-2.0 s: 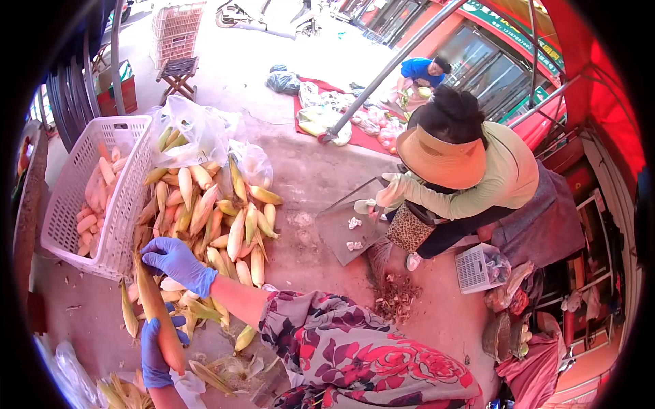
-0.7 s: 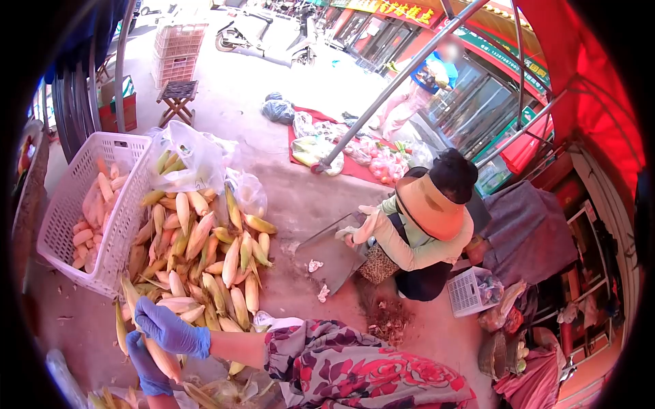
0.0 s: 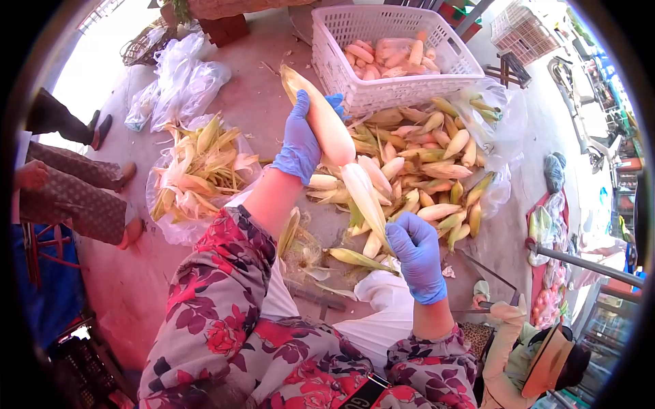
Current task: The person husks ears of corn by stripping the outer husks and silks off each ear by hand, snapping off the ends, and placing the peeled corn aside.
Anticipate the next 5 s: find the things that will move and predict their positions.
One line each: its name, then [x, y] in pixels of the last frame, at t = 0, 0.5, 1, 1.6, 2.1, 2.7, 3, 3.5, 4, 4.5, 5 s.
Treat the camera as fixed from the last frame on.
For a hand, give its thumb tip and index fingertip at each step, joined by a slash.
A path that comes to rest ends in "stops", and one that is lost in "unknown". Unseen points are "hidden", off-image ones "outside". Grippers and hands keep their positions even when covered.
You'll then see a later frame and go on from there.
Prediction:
pale ear of corn in husk: [320, 117] [383, 138] [443, 140] [371, 151] [363, 151] [492, 112] hidden hidden hidden hidden hidden
bunch of pale green corn husks: [366, 202] [345, 229] [355, 218] [362, 207] [360, 232] stops
left hand: [299, 91]/[332, 97] [375, 127]/[395, 126] [391, 152]/[393, 147] [382, 158]/[389, 160] [375, 155]/[370, 158] [378, 168]/[377, 161] [384, 186]/[384, 176] [400, 198]/[397, 189] [399, 208]/[399, 200] [412, 211]/[415, 201] [395, 211]/[405, 195]
right hand: [386, 227]/[393, 242] [366, 198]/[370, 183] [425, 172]/[422, 171] [357, 216]/[360, 217] [368, 212]/[370, 192] [500, 113]/[483, 110] [421, 181]/[416, 185] [456, 225]/[462, 238] [418, 208]/[420, 217] [457, 222]/[460, 229] [468, 218]/[455, 222]

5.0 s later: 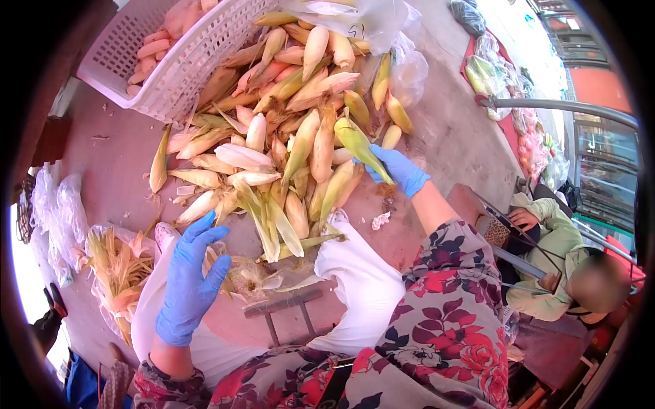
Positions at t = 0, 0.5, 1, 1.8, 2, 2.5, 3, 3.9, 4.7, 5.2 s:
yellow-green ear of corn in husk: [360, 146] [216, 283] [205, 199] [65, 222] [83, 233] [176, 214] [185, 231] [218, 246] [116, 247] [152, 271]
green corn husk leaf: hidden hidden hidden [286, 226] [273, 262] [275, 306] stops
bunch of yellowish corn husks: hidden hidden hidden hidden hidden hidden hidden hidden [287, 221] [252, 249]
left hand: [228, 261]/[223, 230] [243, 351]/[215, 309] [199, 323]/[170, 279] [48, 249]/[52, 220] [54, 266]/[66, 255] [78, 274]/[114, 225] [155, 280]/[150, 231] [143, 260]/[170, 229] [53, 262]/[52, 273] [61, 253]/[66, 267]
right hand: [373, 143]/[359, 158] [245, 387]/[235, 333] [228, 191]/[200, 185] [184, 379]/[191, 375] [197, 375]/[208, 342] [179, 295]/[172, 286] [174, 262]/[166, 226] [188, 260]/[189, 255] [252, 335]/[259, 336] [182, 345]/[175, 285]

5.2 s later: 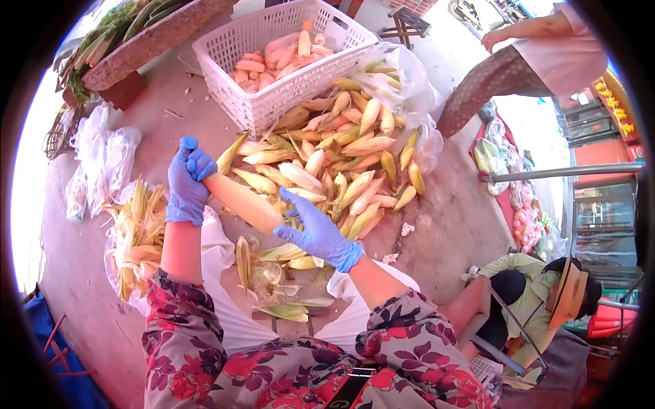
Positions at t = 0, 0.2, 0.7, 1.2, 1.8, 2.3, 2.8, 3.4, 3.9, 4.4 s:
yellow-green ear of corn in husk: [242, 201] [264, 207] [382, 72] hidden hidden hidden hidden hidden hidden hidden
ear of corn with pale kernels: hidden hidden [327, 233] [327, 233] [327, 233] [315, 206] [292, 191] [283, 182] [283, 210] [238, 179]
left hand: [184, 139]/[189, 147] [222, 139]/[234, 135] [233, 153]/[237, 144] [238, 159]/[246, 151] [254, 157]/[260, 152] [271, 175]/[277, 165] [301, 229]/[300, 192] [282, 176]/[301, 174] [277, 162]/[299, 171] [212, 128]/[250, 137]
right hand: [279, 231]/[285, 198] [285, 227]/[276, 231] [384, 87]/[369, 91] [345, 236]/[342, 240] [334, 225]/[338, 231] [305, 219]/[307, 220] [306, 189]/[318, 149] [298, 181]/[303, 177] [280, 200]/[283, 194] [279, 237]/[285, 231]

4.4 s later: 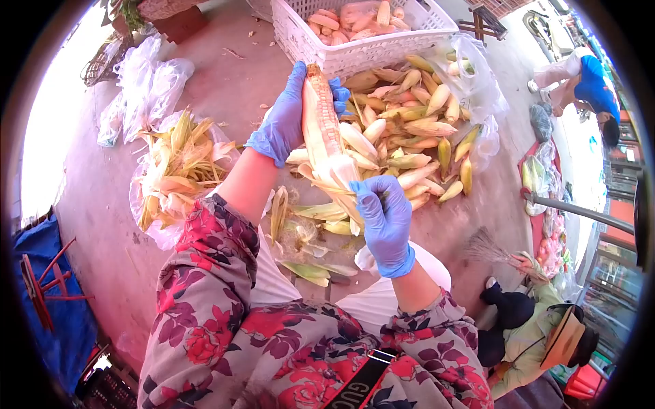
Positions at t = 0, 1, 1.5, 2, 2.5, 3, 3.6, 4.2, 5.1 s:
ear of corn with pale kernels: [321, 123] [351, 131] [351, 137] [349, 138] [375, 128] [436, 165] [413, 139] [339, 94] [409, 164]
bunch of whitish corn husks: [341, 182] [346, 205] [339, 209] [355, 207] [384, 201] [410, 196] [370, 223] [350, 172] [358, 230]
left hand: [297, 64]/[337, 85] [341, 81]/[366, 86] [347, 94]/[360, 92] [348, 92]/[377, 99] [326, 95]/[337, 107] [401, 210]/[403, 210] [406, 162]/[403, 149] [323, 72]/[350, 83] [394, 202]/[387, 173]
right hand: [356, 196]/[361, 190] [344, 162]/[342, 155] [342, 166]/[341, 153] [353, 174]/[337, 156] [380, 135]/[379, 118] [455, 134]/[434, 137] [439, 127]/[432, 115] [350, 211]/[353, 203] [419, 140]/[434, 138]

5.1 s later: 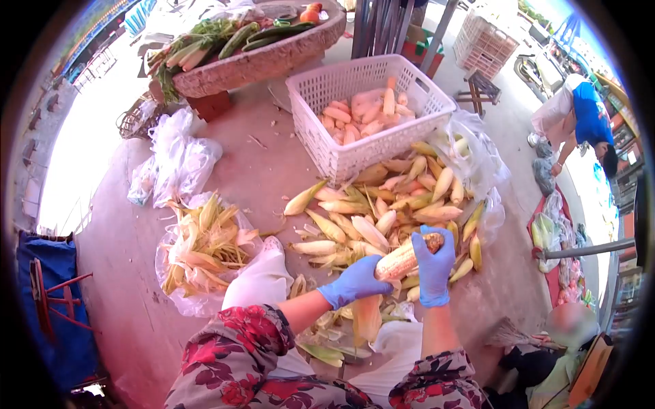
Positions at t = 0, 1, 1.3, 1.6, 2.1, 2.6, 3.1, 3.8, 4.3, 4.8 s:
ear of corn with pale kernels: [407, 257] [372, 278] [365, 273] [358, 271] [357, 340] [358, 357] [340, 356] [317, 334] [384, 370] [417, 371]
bunch of whitish corn husks: [365, 315] hidden hidden hidden hidden hidden hidden hidden outside outside
left hand: [395, 289]/[390, 265] [370, 285]/[376, 267] [364, 276]/[371, 265] [357, 261]/[364, 254] [356, 344]/[359, 327] [350, 365]/[347, 353] [332, 366]/[332, 351] [336, 344]/[332, 323] [365, 397]/[364, 357] [351, 391]/[345, 385]
right hand: [414, 236]/[428, 231] [382, 263]/[387, 266] [376, 263]/[377, 266] [392, 279]/[393, 276] [367, 332]/[367, 328] [361, 345]/[363, 337] [346, 338]/[351, 344] [357, 350]/[369, 329] [354, 388]/[378, 359] [391, 387]/[403, 366]

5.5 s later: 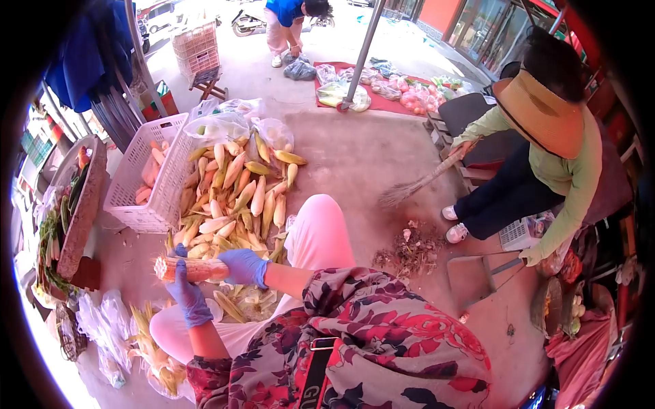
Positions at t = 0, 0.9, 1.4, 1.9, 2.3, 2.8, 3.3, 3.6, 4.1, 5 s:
ear of corn with pale kernels: [191, 270] [196, 252] [210, 258] [148, 268] [160, 255] [181, 263] [199, 270] [208, 269] [215, 271] [217, 272]
bunch of whitish corn husks: hidden hidden [232, 295] [249, 265] [247, 300] stops
left hand: [181, 261]/[175, 249] [182, 246]/[190, 229] [207, 244]/[218, 243] [143, 256]/[141, 256] [159, 251]/[158, 238] [159, 264]/[176, 247] [180, 252]/[200, 245] [191, 253]/[210, 249] [194, 253]/[222, 254] [201, 263]/[214, 257]
right hand: [225, 280]/[225, 264] [224, 276]/[223, 265] [235, 283]/[241, 281] [229, 268]/[232, 260] [169, 265]/[166, 240] [196, 242]/[195, 251] [177, 249]/[171, 250] [191, 231]/[189, 247] [199, 242]/[196, 250] [228, 257]/[226, 259]

